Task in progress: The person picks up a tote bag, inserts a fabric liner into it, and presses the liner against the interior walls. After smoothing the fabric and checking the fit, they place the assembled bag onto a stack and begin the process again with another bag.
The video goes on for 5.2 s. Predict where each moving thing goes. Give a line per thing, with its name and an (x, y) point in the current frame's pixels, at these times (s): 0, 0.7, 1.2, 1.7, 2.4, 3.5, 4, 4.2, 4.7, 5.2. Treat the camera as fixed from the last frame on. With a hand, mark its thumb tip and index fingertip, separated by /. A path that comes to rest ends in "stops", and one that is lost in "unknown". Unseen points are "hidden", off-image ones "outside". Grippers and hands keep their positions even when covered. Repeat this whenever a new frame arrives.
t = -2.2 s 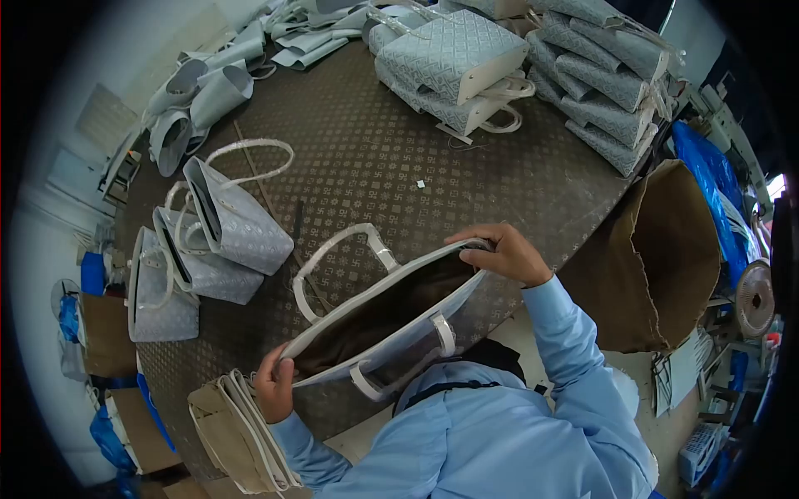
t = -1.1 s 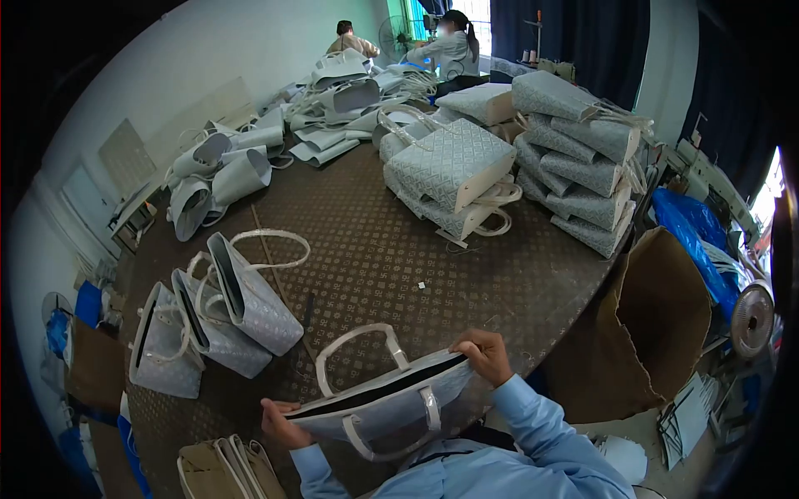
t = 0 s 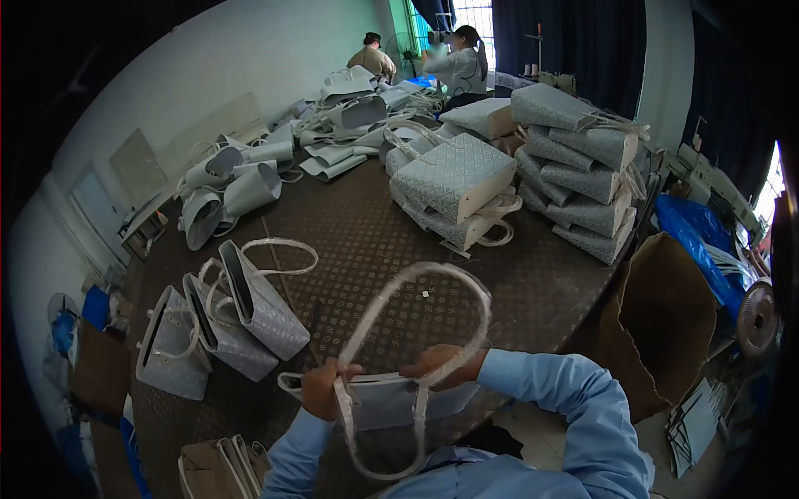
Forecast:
silver patterned tote bag: (390, 399) (416, 157) (428, 143) (414, 148) stops
silver patterned tote bag: (266, 306) (266, 306) (266, 306) (266, 306) (259, 315) (214, 464) stops
tan fabric liner with white trim: (204, 474) (204, 474) (204, 474) (204, 474) (204, 474) outside outside (209, 496) (155, 414) (147, 344)
left hand: (355, 372)/(342, 376) (399, 387)/(376, 381) (403, 392)/(380, 384) (400, 390)/(379, 383) (285, 485)/(282, 480) outside outside outside (244, 491)/(229, 487) (147, 442)/(125, 403)
right hand: (415, 391)/(409, 377) (481, 164)/(476, 166) (447, 159)/(443, 165) (427, 195)/(421, 198) (256, 326)/(260, 316) outside outside outside (115, 385)/(118, 387) (69, 321)/(66, 321)

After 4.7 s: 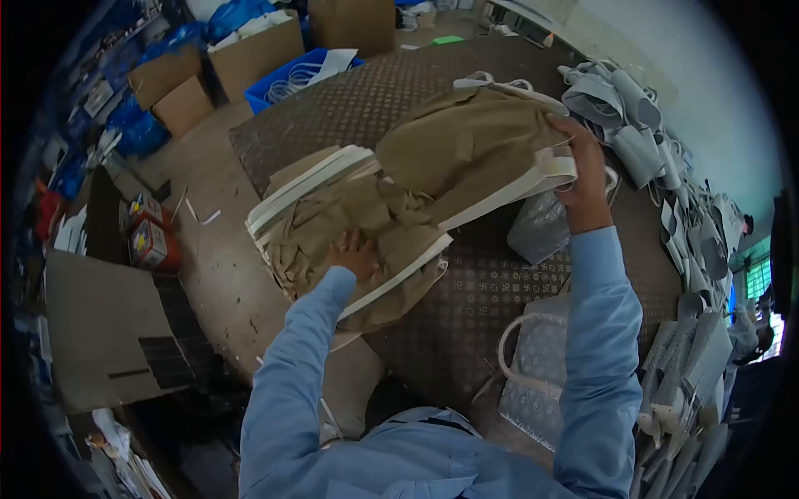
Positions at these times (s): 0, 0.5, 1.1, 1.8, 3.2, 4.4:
silver patterned tote bag: (539, 368) (539, 368) (539, 368) (576, 381) (577, 370) (573, 445)
tan fabric liner with white trim: (474, 152) (633, 196) (690, 245) (576, 478) (644, 459) (577, 372)
left hand: (375, 264)/(368, 239) (589, 280)/(595, 185) (739, 419)/(745, 393) (560, 465)/(572, 449) (586, 391)/(593, 384) (536, 415)/(564, 395)
right hand: (564, 123)/(554, 122) (763, 195)/(751, 163) (698, 388)/(733, 365) (595, 488)/(598, 482) (624, 489)/(633, 482) (616, 393)/(609, 388)

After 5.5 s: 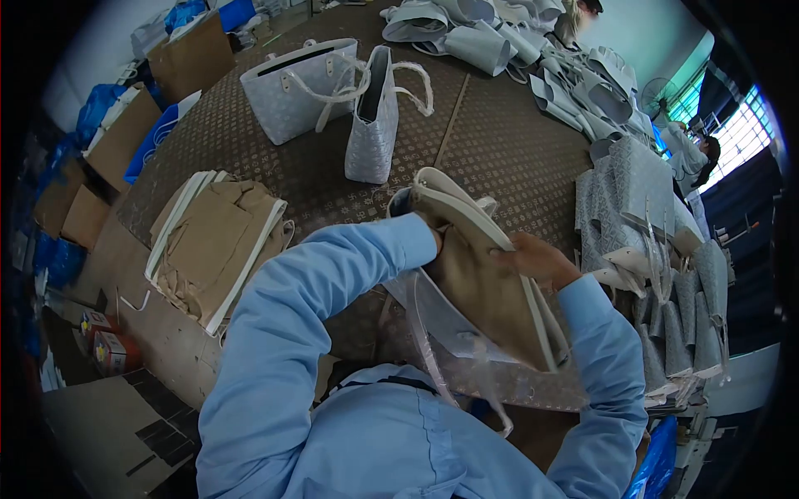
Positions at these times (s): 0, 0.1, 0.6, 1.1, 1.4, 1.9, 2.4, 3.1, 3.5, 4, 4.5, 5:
silver patterned tote bag: (449, 322) (449, 319) (471, 304) (439, 273) (445, 264) (447, 279) (449, 286) (444, 282) (441, 289) (433, 273) (433, 271) (447, 277)
tan fabric liner with white trim: (487, 274) (481, 273) (475, 269) (443, 229) (470, 240) (472, 254) (475, 267) (465, 270) (463, 276) (459, 273) (458, 274) (464, 280)
left hand: (425, 264)/(425, 257) (417, 266)/(419, 259) (472, 287)/(464, 268) (394, 230)/(378, 199) (410, 223)/(407, 186) (415, 242)/(402, 200) (404, 250)/(412, 227) (393, 259)/(386, 226) (399, 285)/(388, 251) (396, 286)/(388, 249) (396, 286)/(392, 252) (401, 284)/(397, 261)
right hand: (489, 255)/(490, 257) (485, 262)/(490, 257) (476, 267)/(482, 242) (457, 257)/(473, 243) (435, 232)/(450, 216) (428, 246)/(460, 252) (448, 292)/(462, 245) (425, 269)/(432, 259) (421, 279)/(431, 275) (421, 286)/(430, 279) (420, 287)/(423, 277) (422, 290)/(422, 283)

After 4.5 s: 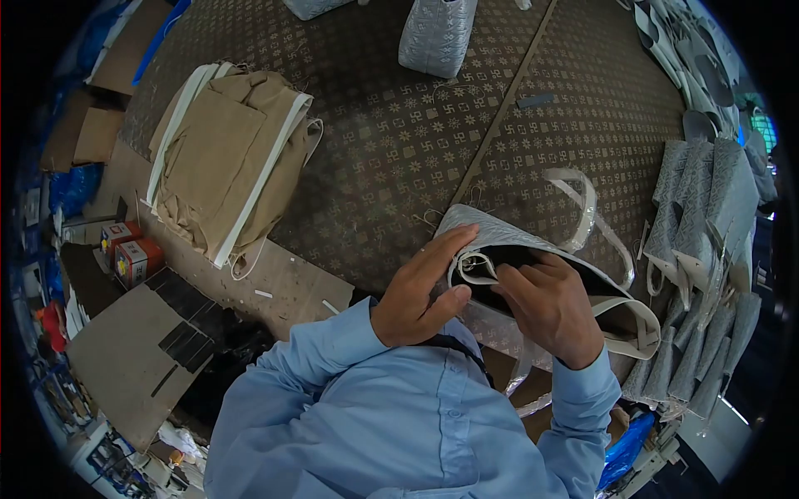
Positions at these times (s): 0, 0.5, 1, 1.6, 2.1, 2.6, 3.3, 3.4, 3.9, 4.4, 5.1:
silver patterned tote bag: (524, 281) (539, 296) (558, 313) (554, 330) (554, 308) (557, 312) (557, 295) (572, 313) (614, 310) (619, 277) (613, 278)
tan fabric liner with white trim: (556, 296) (560, 310) (575, 319) (573, 318) (566, 312) (571, 313) (579, 281) (591, 298) (635, 314) (620, 282) (610, 285)
left hand: (466, 293)/(469, 230) (474, 293)/(474, 249) (461, 276)/(473, 249) (440, 298)/(457, 265) (423, 313)/(442, 301) (427, 332)/(424, 311) (416, 269)/(438, 249) (515, 306)/(532, 277) (638, 329)/(639, 312) (614, 304)/(621, 295) (604, 304)/(615, 292)
right hand: (497, 291)/(507, 284) (499, 296)/(503, 293) (489, 296)/(491, 296) (534, 371)/(561, 359) (542, 313)/(543, 328) (550, 303)/(546, 316) (563, 331)/(565, 328) (551, 341)/(551, 334) (572, 363)/(565, 345) (606, 309)/(631, 283) (603, 320)/(626, 291)

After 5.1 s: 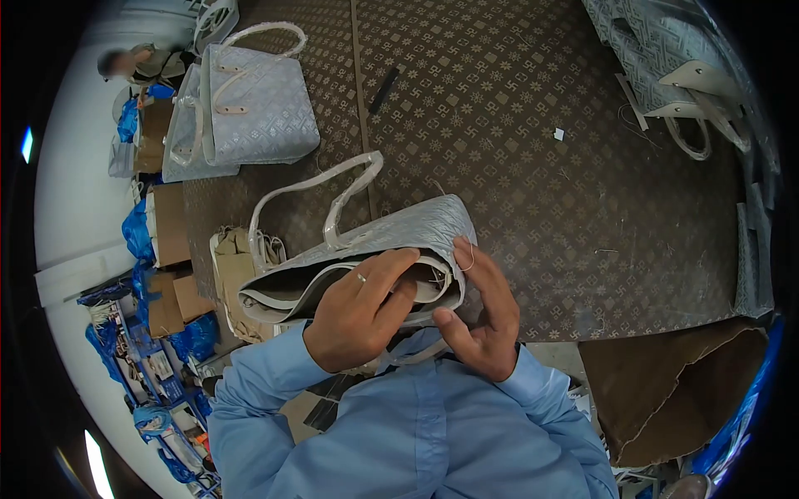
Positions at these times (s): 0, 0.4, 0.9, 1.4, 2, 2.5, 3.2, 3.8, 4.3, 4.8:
silver patterned tote bag: (368, 268) (356, 270) (346, 279) (338, 283) (333, 294) (335, 314) (351, 313) (335, 288) (317, 318) (282, 321)
tan fabric liner with white trim: (350, 284) (343, 286) (338, 291) (333, 298) (328, 306) (342, 318) (358, 313) (326, 270) (348, 317) (281, 321)
left hand: (402, 296)/(404, 276) (408, 294)/(405, 275) (410, 300)/(409, 278) (417, 309)/(418, 287) (420, 314)/(418, 295) (430, 281)/(449, 255) (432, 274)/(442, 250) (239, 269)/(233, 252) (378, 412)/(368, 402) (360, 394)/(345, 385)
right hand: (439, 310)/(458, 251) (439, 309)/(457, 252) (446, 297)/(457, 260) (456, 288)/(458, 267) (460, 291)/(460, 276) (464, 286)/(465, 272) (460, 301)/(458, 287) (453, 295)/(436, 240) (393, 395)/(379, 364) (354, 399)/(336, 390)

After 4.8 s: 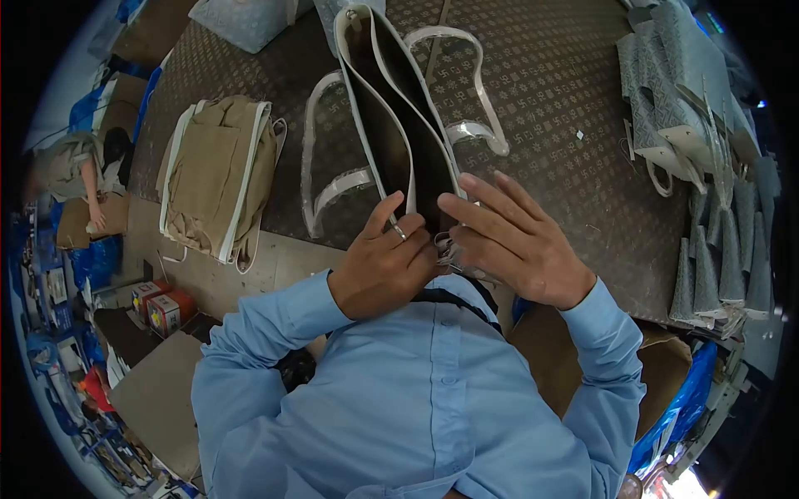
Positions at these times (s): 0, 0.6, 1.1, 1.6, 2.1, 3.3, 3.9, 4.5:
silver patterned tote bag: (399, 131) (430, 126) (444, 129) (467, 155) (482, 165) (501, 165) (498, 166) (494, 167)
tan fabric liner with white trim: (397, 131) (429, 120) (452, 112) (476, 134) (488, 148) (506, 157) (500, 158) (496, 158)
left hand: (437, 269)/(426, 250) (438, 266)/(431, 250) (386, 49)/(384, 26) (373, 72)/(388, 68) (357, 112)/(361, 110) (468, 167)/(499, 168) (460, 176)/(488, 184) (469, 190)/(497, 195)
right hand: (479, 246)/(468, 225) (467, 275)/(465, 249) (502, 267)/(514, 253) (567, 241)/(578, 228) (585, 233)/(599, 205) (525, 213)/(532, 200) (518, 206)/(529, 193) (520, 205)/(528, 196)

